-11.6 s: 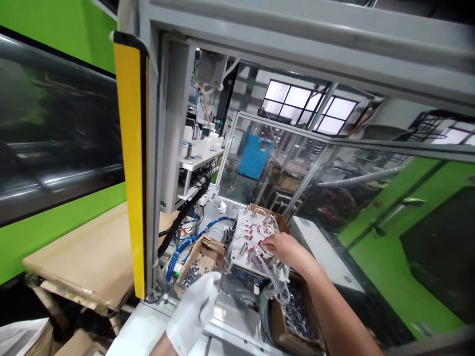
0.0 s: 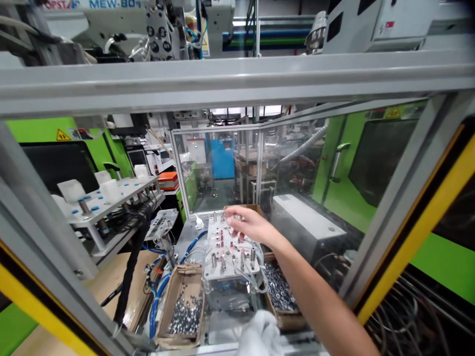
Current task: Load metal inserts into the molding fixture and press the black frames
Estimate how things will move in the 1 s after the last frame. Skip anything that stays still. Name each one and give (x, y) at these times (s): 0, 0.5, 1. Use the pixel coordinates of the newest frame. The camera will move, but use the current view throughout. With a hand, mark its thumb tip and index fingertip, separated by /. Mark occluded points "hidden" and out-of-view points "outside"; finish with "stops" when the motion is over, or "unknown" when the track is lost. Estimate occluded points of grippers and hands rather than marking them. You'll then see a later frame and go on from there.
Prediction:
right hand: (227, 220)/(224, 215) (296, 336)/(294, 345) outside

